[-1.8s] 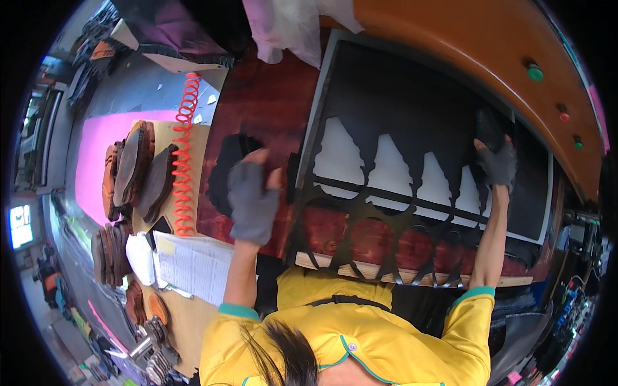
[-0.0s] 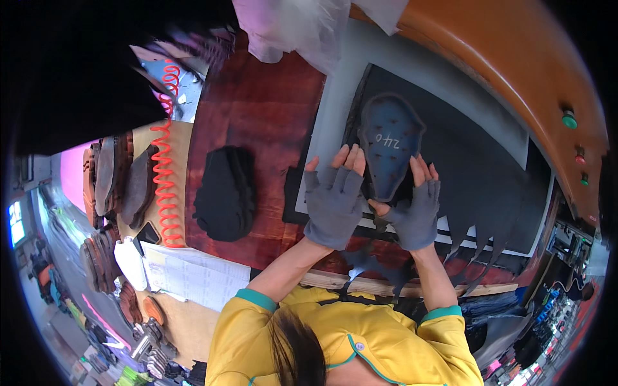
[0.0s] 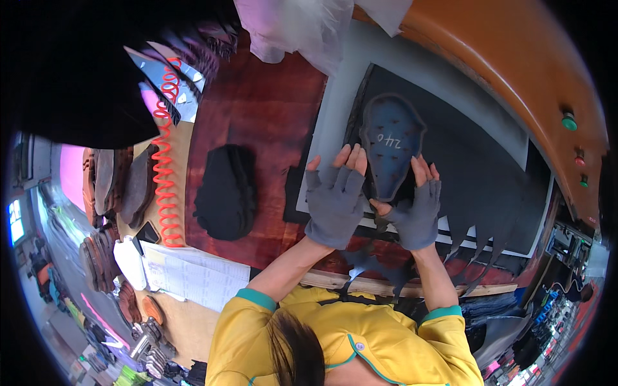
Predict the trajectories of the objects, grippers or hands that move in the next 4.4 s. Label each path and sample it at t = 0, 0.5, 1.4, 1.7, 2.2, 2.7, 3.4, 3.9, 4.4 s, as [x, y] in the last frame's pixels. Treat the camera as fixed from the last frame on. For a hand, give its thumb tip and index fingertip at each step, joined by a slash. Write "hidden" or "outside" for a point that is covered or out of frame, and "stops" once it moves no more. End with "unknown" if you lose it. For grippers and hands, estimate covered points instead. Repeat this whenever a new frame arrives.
blue metal sole-shaped cutting die marked 240: [392, 143] [386, 119] [386, 119] [386, 119] [386, 119] [372, 113] [418, 188] [419, 194] [434, 113]
black rubber sheet with sole-shaped cutouts: [444, 174] [456, 178] [466, 174] [466, 174] [466, 174] [466, 174] [466, 174] [466, 174] [465, 189]
red sliding press table with wooden edge and cutting board: [396, 174] [422, 185] [444, 158] [443, 160] [441, 172] [424, 225] [424, 225] [424, 225] [449, 199]
left hand: [347, 188]/[361, 152] [348, 172]/[354, 142] [393, 188]/[385, 185] [391, 188]/[384, 185] [386, 214]/[380, 210] [365, 174]/[335, 140] [364, 201]/[339, 174] [370, 207]/[360, 186] [392, 123]/[382, 99]
right hand: [373, 202]/[412, 157] [395, 263]/[418, 255] [496, 185]/[539, 193] [412, 206]/[421, 200] [415, 222]/[420, 222] [346, 141]/[396, 98] [398, 217]/[443, 181] [382, 237]/[445, 207] [410, 149]/[474, 132]

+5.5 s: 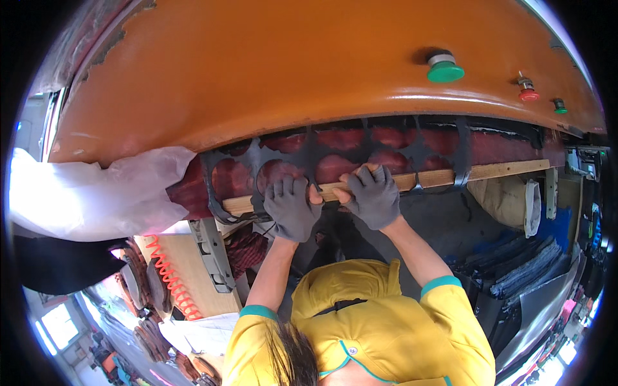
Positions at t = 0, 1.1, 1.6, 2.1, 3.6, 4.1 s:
blue metal sole-shaped cutting die marked 240: hidden [290, 165] [367, 202] [362, 192] hidden hidden
red sliding press table with wooden edge and cutting board: [372, 150] [352, 227] [352, 227] [352, 227] [400, 151] [381, 158]
left hand: [314, 188]/[304, 182] [320, 220]/[264, 182] [324, 239]/[279, 212] [323, 233]/[297, 217] [332, 209]/[322, 197] [338, 216]/[326, 214]
right hand: [339, 192]/[346, 176] [291, 195]/[296, 141] [357, 227]/[385, 168] [356, 227]/[393, 191] [359, 200]/[371, 189] [362, 206]/[376, 204]

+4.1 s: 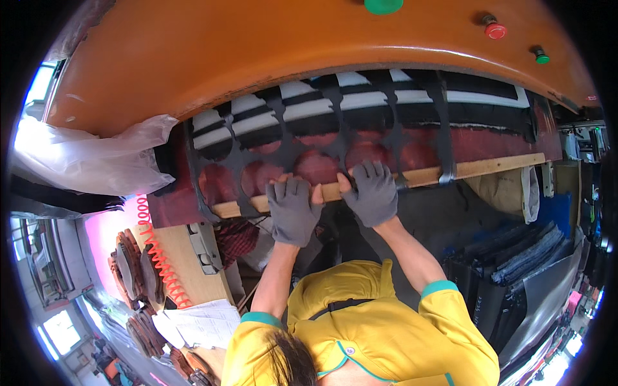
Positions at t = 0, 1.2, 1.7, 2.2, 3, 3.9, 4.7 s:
blue metal sole-shaped cutting die marked 240: hidden [388, 153] [382, 145] [376, 88] [376, 88] [376, 88] [440, 151]
black rubber sheet with sole-shaped cutouts: [319, 130] [319, 130] [319, 130] [319, 130] [319, 130] [319, 130] [335, 178]
red sliding press table with wooden edge and cutting board: [357, 130] [367, 182] [367, 182] [390, 150] [392, 130] [388, 154] [383, 182]
left hand: [318, 188]/[306, 187] [351, 208]/[302, 177] [352, 200]/[310, 174] [335, 132]/[298, 104] [344, 177]/[327, 151] [342, 214]/[333, 209] [346, 210]/[329, 185]
right hand: [342, 177]/[355, 174] [386, 174]/[396, 113] [382, 178]/[410, 149] [368, 153]/[406, 115] [353, 174]/[363, 170] [375, 209]/[388, 198] [437, 179]/[439, 113]

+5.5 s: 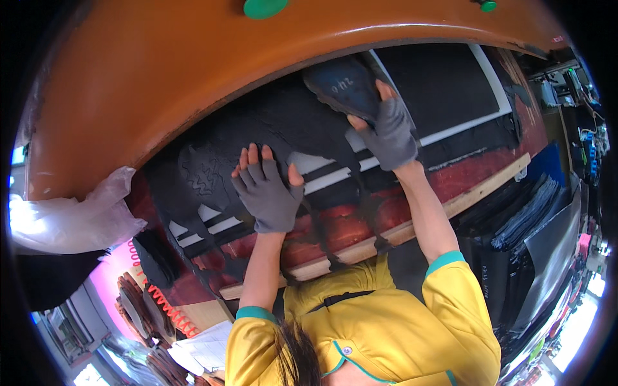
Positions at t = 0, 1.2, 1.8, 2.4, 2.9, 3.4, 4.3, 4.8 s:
blue metal sole-shaped cutting die marked 240: [346, 87] hidden [344, 70] [365, 133] [419, 169] [365, 112] [366, 125] [366, 125]
black rubber sheet with sole-shaped cutouts: [295, 154] [272, 147] [272, 147] [291, 198] [309, 224] [304, 228] [297, 218] [302, 220]
red sliding press table with wooden edge and cutting board: [348, 159] [333, 127] [295, 159] [297, 221] stops
bunch of black cut sole pieces: hidden hidden hidden hidden hidden hidden [217, 266] [246, 270]
left hand: [290, 165]/[266, 147] [288, 193]/[278, 187] [313, 235]/[301, 232] [377, 214]/[342, 175] [384, 257]/[363, 222] [374, 268]/[363, 250] [230, 300]/[228, 286] [278, 288]/[277, 273]
right hand: [354, 118]/[379, 79] [322, 164]/[339, 164] [351, 211]/[361, 210] [375, 163]/[361, 108] [438, 196]/[406, 137] [366, 135]/[357, 78] [237, 290]/[227, 283] [263, 270]/[256, 261]

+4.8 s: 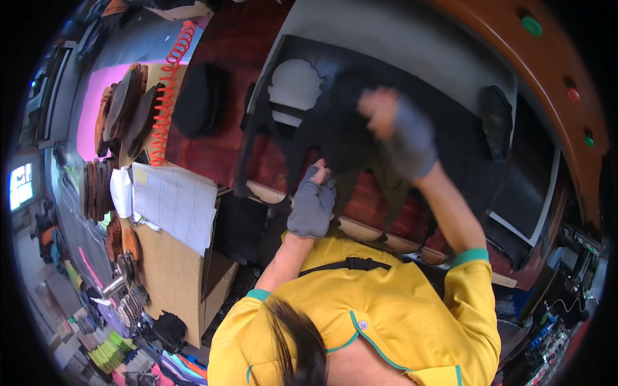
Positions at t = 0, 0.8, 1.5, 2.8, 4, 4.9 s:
bunch of black cut sole pieces: [348, 116] [387, 173] [429, 198] [502, 177] [432, 139] [199, 97]
left hand: [319, 171]/[325, 158] [369, 200]/[375, 197] [410, 216]/[413, 213] [428, 245]/[436, 239] [436, 146]/[429, 131] [174, 100]/[167, 104]
right hand: [366, 129]/[367, 116] [389, 188]/[386, 174] [430, 212]/[433, 193] [535, 182]/[537, 174] [474, 113]/[458, 122] [439, 111]/[436, 110]

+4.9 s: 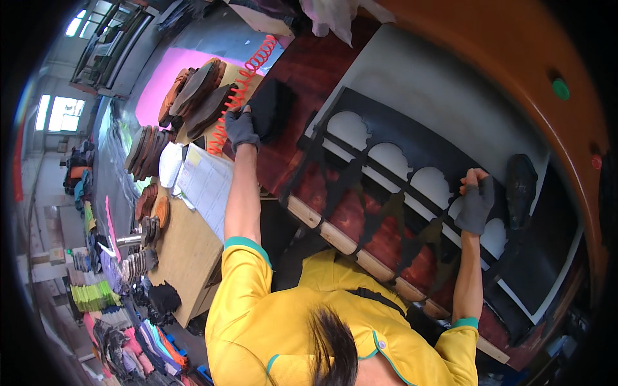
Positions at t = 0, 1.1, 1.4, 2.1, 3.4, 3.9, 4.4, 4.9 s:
black rubber sheet with sole-shaped cutouts: [406, 183] [411, 179] [406, 186] [374, 253] outside outside [300, 373] [300, 373]
left hand: [245, 103]/[238, 104] [369, 123]/[362, 106] [338, 178]/[349, 177] [318, 177]/[304, 169] outside outside [362, 365]/[365, 363] outside
right hand: [470, 171]/[469, 170] [477, 190]/[496, 173] [471, 188]/[491, 173] [450, 319]/[459, 308] outside outside [299, 371]/[299, 368] outside

